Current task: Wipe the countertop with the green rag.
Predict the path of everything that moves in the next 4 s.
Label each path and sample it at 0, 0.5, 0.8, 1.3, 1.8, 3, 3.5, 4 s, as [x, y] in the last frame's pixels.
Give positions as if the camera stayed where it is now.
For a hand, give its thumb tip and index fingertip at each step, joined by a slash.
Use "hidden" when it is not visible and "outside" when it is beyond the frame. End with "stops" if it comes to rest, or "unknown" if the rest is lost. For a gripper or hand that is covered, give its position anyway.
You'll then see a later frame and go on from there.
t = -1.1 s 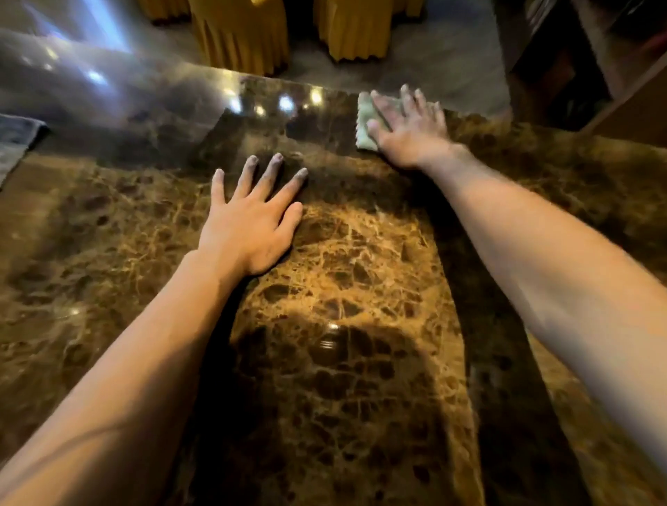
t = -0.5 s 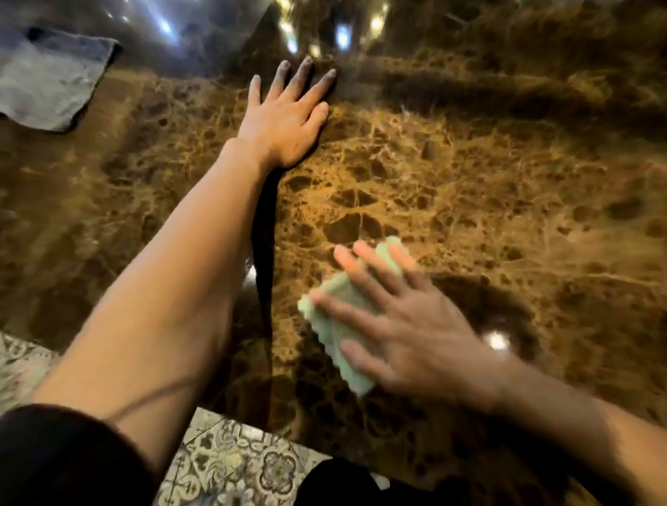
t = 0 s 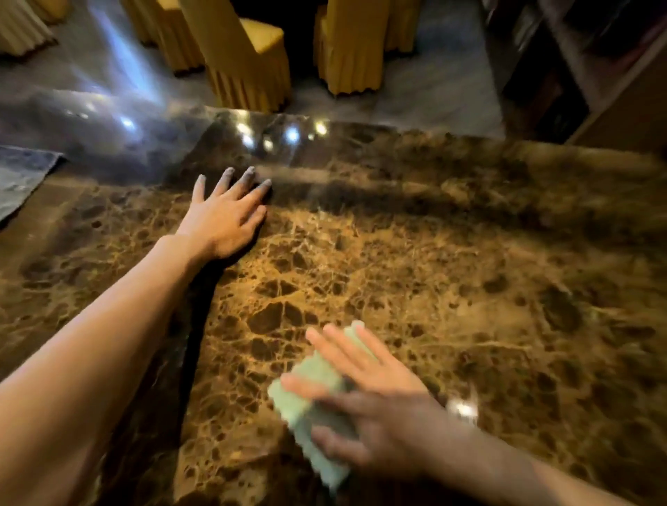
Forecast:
green rag: [324, 402] [416, 150] [411, 230] outside [472, 231] outside [593, 345] [560, 164]
left hand: [262, 205]/[266, 179] [385, 248]/[378, 214] [392, 295]/[381, 255] [370, 430]/[361, 372] [461, 272]/[446, 231] [530, 375]/[516, 321] [544, 293]/[533, 255] [542, 261]/[529, 226]
right hand: [314, 427]/[285, 376] [403, 153]/[404, 131] [399, 239]/[387, 207] outside [461, 237]/[442, 205] outside [587, 364]/[546, 329] [549, 166]/[544, 143]

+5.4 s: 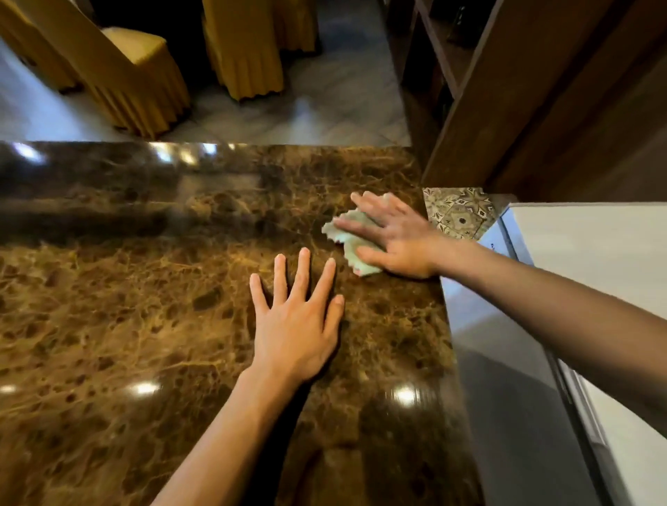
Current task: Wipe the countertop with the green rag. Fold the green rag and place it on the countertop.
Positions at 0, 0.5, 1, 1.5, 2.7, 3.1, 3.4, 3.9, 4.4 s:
green rag: [362, 236] [377, 205] outside outside outside outside outside outside outside
left hand: [339, 294]/[330, 254] [339, 321]/[329, 278] outside/[342, 459] outside outside outside outside outside outside
right hand: [359, 247]/[337, 219] [362, 211]/[361, 182] outside outside outside outside outside outside outside

